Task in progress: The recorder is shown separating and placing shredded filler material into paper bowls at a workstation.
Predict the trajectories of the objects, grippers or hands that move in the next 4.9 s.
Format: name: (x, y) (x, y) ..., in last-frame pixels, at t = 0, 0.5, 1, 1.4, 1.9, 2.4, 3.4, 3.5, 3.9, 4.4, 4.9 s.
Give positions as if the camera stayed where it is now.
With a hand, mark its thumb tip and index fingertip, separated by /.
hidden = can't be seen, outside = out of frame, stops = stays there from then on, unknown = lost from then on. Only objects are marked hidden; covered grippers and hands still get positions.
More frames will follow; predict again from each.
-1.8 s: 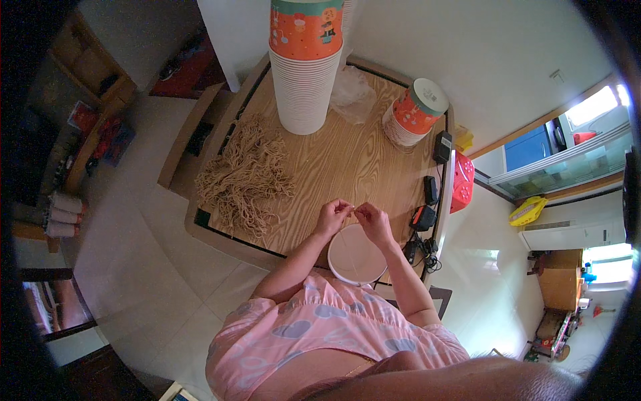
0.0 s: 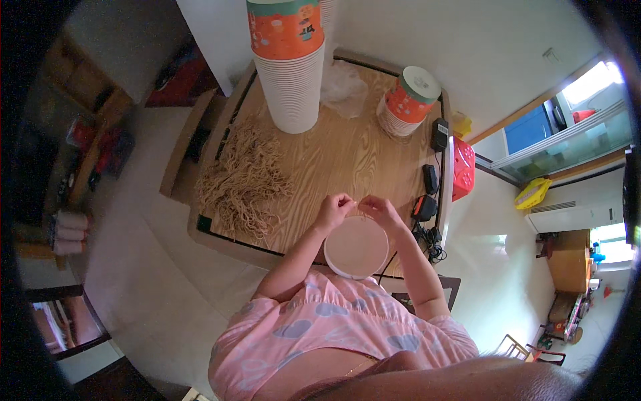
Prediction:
strand of brown twine: (357, 206) (358, 209) (357, 214) (350, 216) (357, 213) (358, 215) (359, 222) (358, 222) (353, 226) stops
left hand: (354, 204)/(351, 206) (356, 209)/(354, 200) (352, 212)/(353, 209) (346, 211)/(345, 208) (354, 209)/(351, 209) (354, 213)/(352, 212) (356, 219)/(354, 217) (355, 220)/(355, 220) (345, 226)/(346, 224) (357, 226)/(356, 223) (349, 222)/(352, 220)
right hand: (362, 206)/(362, 207) (364, 211)/(364, 214) (364, 221)/(365, 220) (362, 226)/(365, 222) (361, 213)/(358, 220) (362, 217)/(360, 222) (369, 237)/(371, 231) stops

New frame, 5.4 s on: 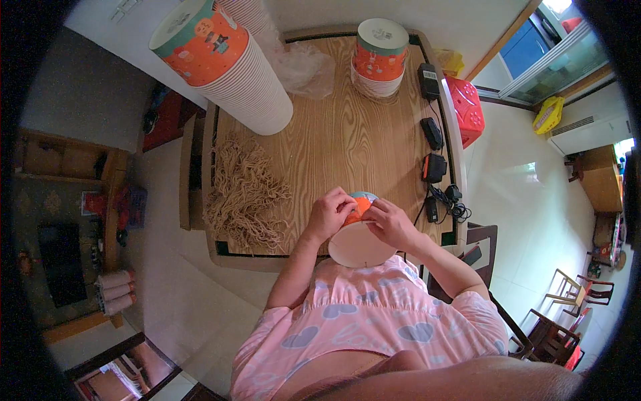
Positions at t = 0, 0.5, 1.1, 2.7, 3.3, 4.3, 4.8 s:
orange and teal paper bowl: (363, 233) (361, 230) (364, 227) (355, 199) (347, 178) (400, 18) (390, 33)
strand of brown twine: (358, 211) (361, 196) (358, 189) (367, 180) (361, 170) hidden hidden
left hand: (354, 205)/(352, 204) (354, 195)/(352, 191) (358, 193)/(357, 191) (321, 207)/(318, 189) (305, 194)/(307, 180) unknown
right hand: (371, 224)/(366, 217) (376, 209)/(374, 200) (360, 201)/(361, 181) (382, 185)/(378, 185) (394, 167)/(393, 155) (443, 21)/(437, 14) (428, 32)/(422, 25)

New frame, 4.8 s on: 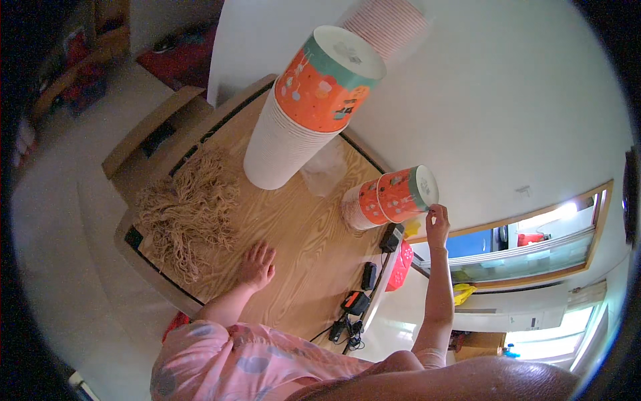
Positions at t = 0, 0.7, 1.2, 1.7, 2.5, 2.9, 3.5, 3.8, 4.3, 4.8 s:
orange and teal paper bowl: (407, 194) (393, 197) stops
orange and teal paper bowl: (329, 80) (329, 80) (329, 80) (329, 80) (329, 81) (326, 80) (336, 102) (292, 256) (318, 313) (295, 290)
left hand: (273, 267)/(273, 251) (274, 267)/(273, 251) (273, 267)/(273, 251) (271, 264)/(270, 248) (274, 92)/(271, 96) (272, 91)/(268, 95) (288, 63)/(299, 62) (246, 215)/(259, 222) (279, 301)/(292, 273) (223, 269)/(222, 265)
right hand: (432, 214)/(433, 208) (415, 215)/(416, 210) (410, 219)/(412, 211) (411, 220)/(411, 209) (349, 129)/(343, 129) (345, 127)/(342, 131) (409, 117)/(404, 107) (333, 284)/(332, 281) (335, 319)/(342, 314) (317, 317)/(317, 310)

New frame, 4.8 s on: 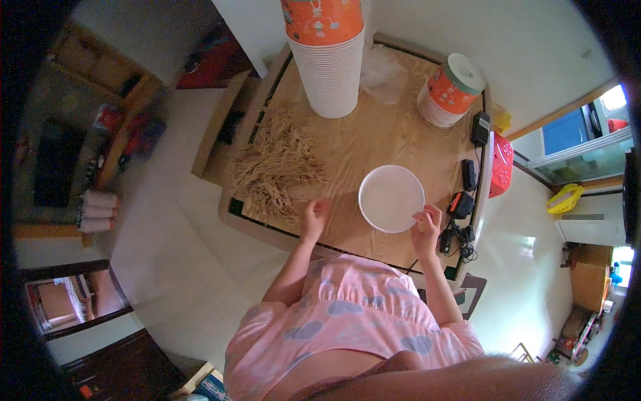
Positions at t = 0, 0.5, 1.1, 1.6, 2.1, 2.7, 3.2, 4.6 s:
strand of brown twine: hidden hidden (271, 128) (375, 213) (385, 232) (383, 231) (384, 227) (397, 229)
left hand: (325, 202)/(324, 199) (311, 161)/(307, 166) (256, 121)/(252, 119) (368, 210)/(366, 209) (381, 231)/(380, 228) (381, 231)/(380, 231) (373, 227)/(371, 226) (394, 230)/(396, 226)
right hand: (421, 225)/(419, 217) (430, 224)/(431, 209) (422, 216)/(423, 207) (389, 222)/(390, 213) (388, 237)/(388, 228) (388, 237)/(390, 232) (399, 230)/(399, 225) (408, 231)/(407, 230)

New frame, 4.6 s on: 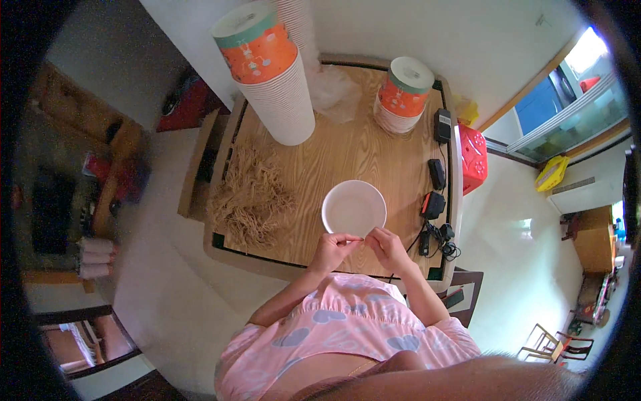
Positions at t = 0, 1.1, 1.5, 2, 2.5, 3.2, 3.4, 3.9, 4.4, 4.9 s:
orange and teal paper bowl: (354, 211) (343, 232) stops
strand of brown twine: (361, 241) (360, 217) (363, 219) (364, 218) (366, 221) (369, 227) (369, 229) (362, 223) (361, 226) (365, 229)
left hand: (358, 242)/(360, 238) (357, 217)/(357, 220) (360, 217)/(361, 219) (359, 216)/(359, 217) (360, 218)/(361, 219) (363, 228)/(365, 229) (365, 230)/(366, 229) (358, 226)/(360, 226) (355, 226)/(358, 228) (361, 228)/(363, 232)
right hand: (371, 241)/(370, 241) (373, 228)/(373, 216) (373, 229)/(373, 218) (373, 230)/(372, 218) (372, 226)/(376, 211) (376, 229)/(376, 229) (375, 228)/(377, 229) (367, 225)/(364, 219) (366, 231)/(366, 227) (370, 235)/(370, 229)

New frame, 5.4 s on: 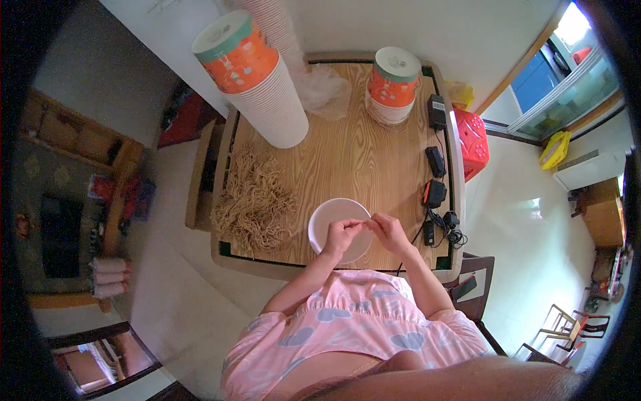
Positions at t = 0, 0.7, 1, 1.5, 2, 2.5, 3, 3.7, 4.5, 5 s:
orange and teal paper bowl: (340, 230) (341, 228) (340, 229) (340, 229) (340, 229) (340, 229) (338, 229) (338, 227) (369, 243) (369, 250)
strand of brown twine: (366, 223) (359, 211) (359, 211) (359, 212) (359, 211) (361, 211) (360, 212) (361, 210) (363, 208) (365, 206)
left hand: (363, 224)/(364, 223) (355, 209)/(355, 212) (356, 211)/(357, 213) (356, 211)/(357, 214) (355, 212)/(356, 211) (358, 211)/(359, 212) (357, 211)/(358, 211) (357, 210)/(356, 210) (360, 213)/(357, 209) (370, 208)/(366, 205)
right hand: (371, 223)/(373, 225) (371, 216)/(369, 206) (372, 216)/(369, 206) (371, 217)/(369, 208) (371, 217)/(367, 208) (371, 215)/(368, 207) (371, 209)/(365, 207) (366, 205)/(364, 208) (369, 196)/(370, 195) (374, 198)/(373, 199)

